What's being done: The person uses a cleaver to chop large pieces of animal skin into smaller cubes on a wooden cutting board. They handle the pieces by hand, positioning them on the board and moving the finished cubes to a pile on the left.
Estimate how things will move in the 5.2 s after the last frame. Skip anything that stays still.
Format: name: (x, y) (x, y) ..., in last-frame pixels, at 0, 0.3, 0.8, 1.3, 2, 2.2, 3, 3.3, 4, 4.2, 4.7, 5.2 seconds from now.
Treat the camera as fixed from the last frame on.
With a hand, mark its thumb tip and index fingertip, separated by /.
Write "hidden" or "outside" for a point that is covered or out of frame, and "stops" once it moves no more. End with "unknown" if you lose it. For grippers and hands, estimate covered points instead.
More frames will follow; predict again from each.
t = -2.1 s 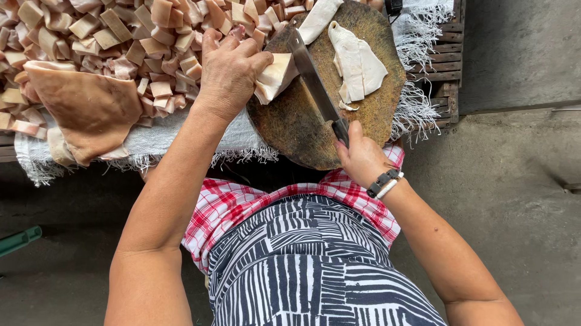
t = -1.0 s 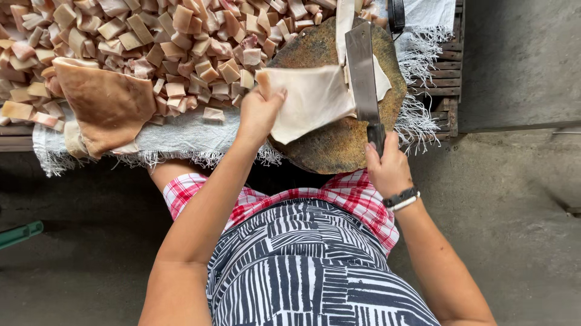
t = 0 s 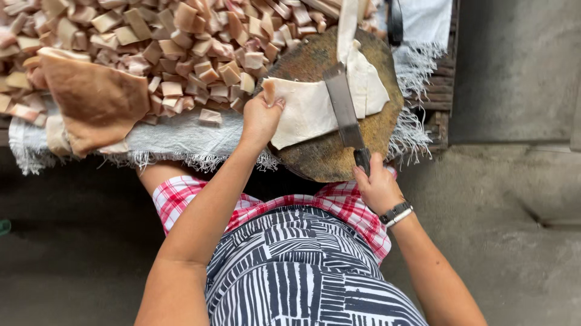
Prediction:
steel cleaver with black handle: (345, 116) (368, 99) (349, 124) (334, 79) (360, 107) (363, 88) (337, 103) (324, 84) (339, 89) (331, 86) (324, 103) (310, 76)
pale slab of skin: (303, 110) (302, 103) (298, 102) (313, 112) (305, 89) (309, 100) (304, 106) (310, 115) (306, 105) (306, 106) (302, 106) (319, 110)
left hand: (284, 95)/(280, 93) (280, 94)/(277, 92) (285, 94)/(281, 89) (309, 116)/(305, 102) (294, 82)/(291, 74) (292, 92)/(281, 82) (300, 90)/(292, 74) (306, 111)/(307, 96) (284, 88)/(274, 75) (282, 87)/(273, 78) (281, 80)/(270, 76) (313, 116)/(313, 104)
right hand: (358, 162)/(371, 159) (368, 161)/(376, 160) (362, 179)/(377, 173) (349, 140)/(364, 132) (366, 160)/(377, 158) (365, 151)/(376, 146) (355, 161)/(369, 156) (343, 142)/(355, 136) (347, 152)/(359, 148) (347, 146)/(359, 143) (336, 159)/(352, 153) (332, 134)/(346, 125)

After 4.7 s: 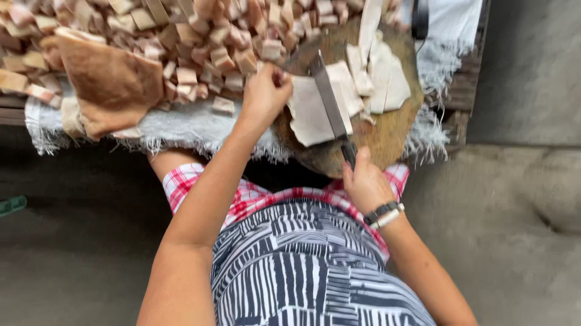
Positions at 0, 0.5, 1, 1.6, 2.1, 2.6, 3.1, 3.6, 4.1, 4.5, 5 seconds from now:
steel cleaver with black handle: (332, 107) (320, 79) (338, 126) (318, 86) (348, 102) (487, 78) (326, 113) (318, 92) (328, 116) (305, 57) (313, 80)
pale slab of skin: (310, 110) (328, 116) (309, 109) (330, 133) (322, 117) (310, 111) (306, 116) (306, 107) (307, 110) stops
left hand: (290, 83)/(279, 77) (320, 120)/(322, 108) (301, 97)/(295, 82) (333, 128)/(333, 113) (316, 100)/(313, 80) (256, 65)/(257, 53) (290, 91)/(291, 75) (298, 91)/(291, 74) (297, 88)/(292, 73) (298, 87)/(294, 76) (301, 90)/(296, 78)
right hand: (342, 164)/(358, 159) (339, 138)/(353, 130) (359, 182)/(373, 178) (343, 154)/(357, 146) (361, 157)/(374, 153) (385, 157)/(393, 152) (349, 171)/(365, 162) (337, 149)/(353, 140) (346, 172)/(361, 167) (323, 119)/(337, 112) (332, 140)/(346, 129)

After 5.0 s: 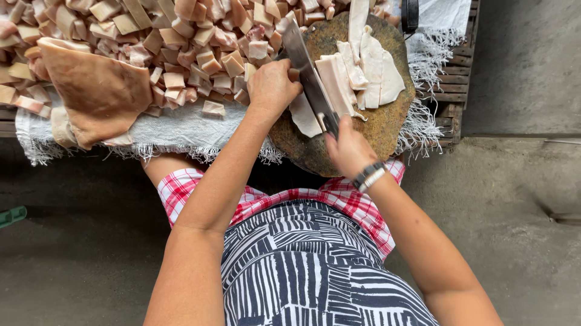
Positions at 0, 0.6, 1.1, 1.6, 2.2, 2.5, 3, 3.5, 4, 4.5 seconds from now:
steel cleaver with black handle: (309, 76) (294, 49) (313, 51) (329, 107) (322, 124) (329, 126) (320, 111) (338, 108) (366, 88) (346, 89)
pale slab of skin: (303, 110) (302, 116) (282, 111) (284, 107) (285, 113) (287, 110) (292, 107) (283, 108) (307, 103) (304, 107)
long pale strip of skin: hidden hidden (313, 105) (313, 105) (313, 105) (313, 98) (313, 88) (335, 87) hidden hidden
left hand: (297, 87)/(292, 75) (297, 85)/(293, 79) (295, 88)/(289, 79) (289, 84)/(280, 90) (289, 86)/(279, 89) (289, 85)/(279, 86) (292, 94)/(283, 89) (277, 89)/(269, 80) (288, 111)/(288, 100) (286, 116)/(285, 108)
right hand: (329, 136)/(343, 125) (312, 108)/(328, 95) (331, 107)/(343, 101) (341, 169)/(353, 166) (339, 183)/(354, 176) (346, 183)/(359, 179) (340, 165)/(354, 160) (363, 161)/(374, 156) (371, 151)/(380, 148) (362, 156)/(373, 153)

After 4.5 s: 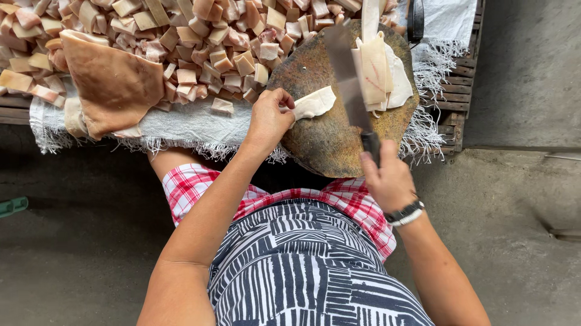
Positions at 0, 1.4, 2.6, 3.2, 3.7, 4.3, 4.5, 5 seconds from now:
steel cleaver with black handle: (351, 89) (367, 85) (365, 80) (345, 111) (490, 67) (356, 106) (369, 85) (345, 110)
pale strip of skin: (372, 72) (372, 72) (372, 72) (372, 72) (415, 46) (356, 99) (328, 95) (308, 99)
left hand: (291, 114)/(290, 106) (296, 106)/(294, 101) (297, 101)/(292, 96) (322, 116)/(325, 107) (378, 63)/(380, 57) (303, 104)/(305, 94) (295, 109)/(295, 98) (291, 110)/(289, 103)
right hand: (365, 156)/(376, 153) (363, 165)/(377, 161) (373, 160)/(386, 157) (361, 170)/(374, 165) (438, 155)/(449, 153) (364, 165)/(374, 162) (375, 159)/(386, 155) (363, 170)/(378, 164)

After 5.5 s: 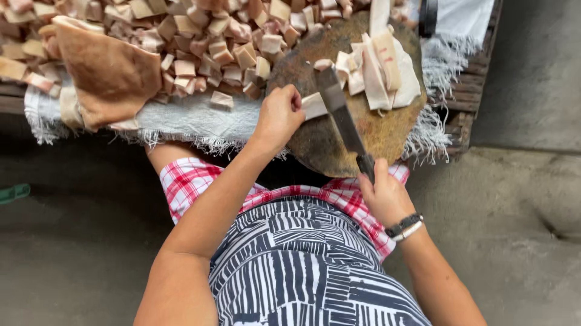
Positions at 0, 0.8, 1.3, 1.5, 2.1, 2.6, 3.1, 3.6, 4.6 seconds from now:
steel cleaver with black handle: (342, 118) (375, 77) (331, 124) (361, 100) (397, 101) (416, 105) (393, 108) (397, 109) (337, 136)
small rectangular piece of skin: hidden hidden hidden hidden (315, 92) (294, 80) (304, 104) (302, 104) (313, 106)
left hand: (296, 115)/(294, 109) (300, 109)/(295, 105) (303, 118)/(302, 106) (305, 117)/(305, 109) (308, 103)/(308, 86) (286, 93)/(292, 69) (302, 120)/(298, 106) (299, 117)/(298, 96) (288, 84)/(281, 76)
right hand: (359, 176)/(375, 169) (371, 170)/(384, 167) (352, 182)/(366, 173) (367, 172)/(377, 166) (385, 177)/(393, 172) (392, 179)/(400, 177) (380, 181)/(387, 176) (380, 181)/(387, 176) (348, 191)/(362, 186)

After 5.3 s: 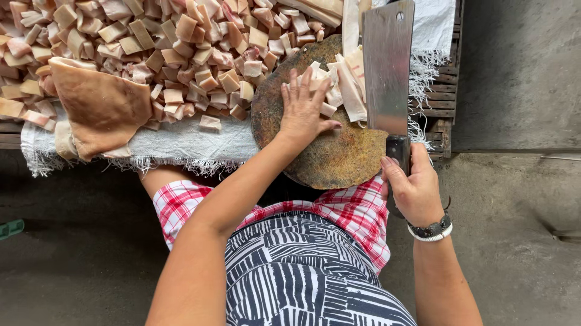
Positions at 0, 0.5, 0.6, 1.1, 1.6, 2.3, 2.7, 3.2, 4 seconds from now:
steel cleaver with black handle: (389, 80) (383, 86) (382, 93) (369, 121) (340, 139) (332, 147) (386, 126) (382, 132) (384, 129)
handful of skin cubes: (318, 87) (308, 71) (302, 69) (302, 76) (302, 76) (302, 76) (304, 74) (281, 57) (261, 52)
thin scrap of skin: hidden hidden (323, 85) (324, 99) (303, 118) (274, 109) hidden hidden hidden
left hand: (339, 126)/(326, 78) (305, 73)/(300, 64) (300, 63)/(299, 53) (328, 113)/(338, 93) (296, 121)/(288, 117) (275, 117)/(271, 104) (304, 97)/(305, 97) (327, 93)/(324, 60) (315, 102)/(328, 90)
right hand: (384, 161)/(391, 156) (382, 164)/(389, 159) (381, 169)/(388, 164) (372, 185)/(377, 181) (353, 196)/(361, 189) (353, 201)/(364, 197) (378, 193)/(385, 190) (377, 197)/(384, 194) (373, 191)/(379, 190)

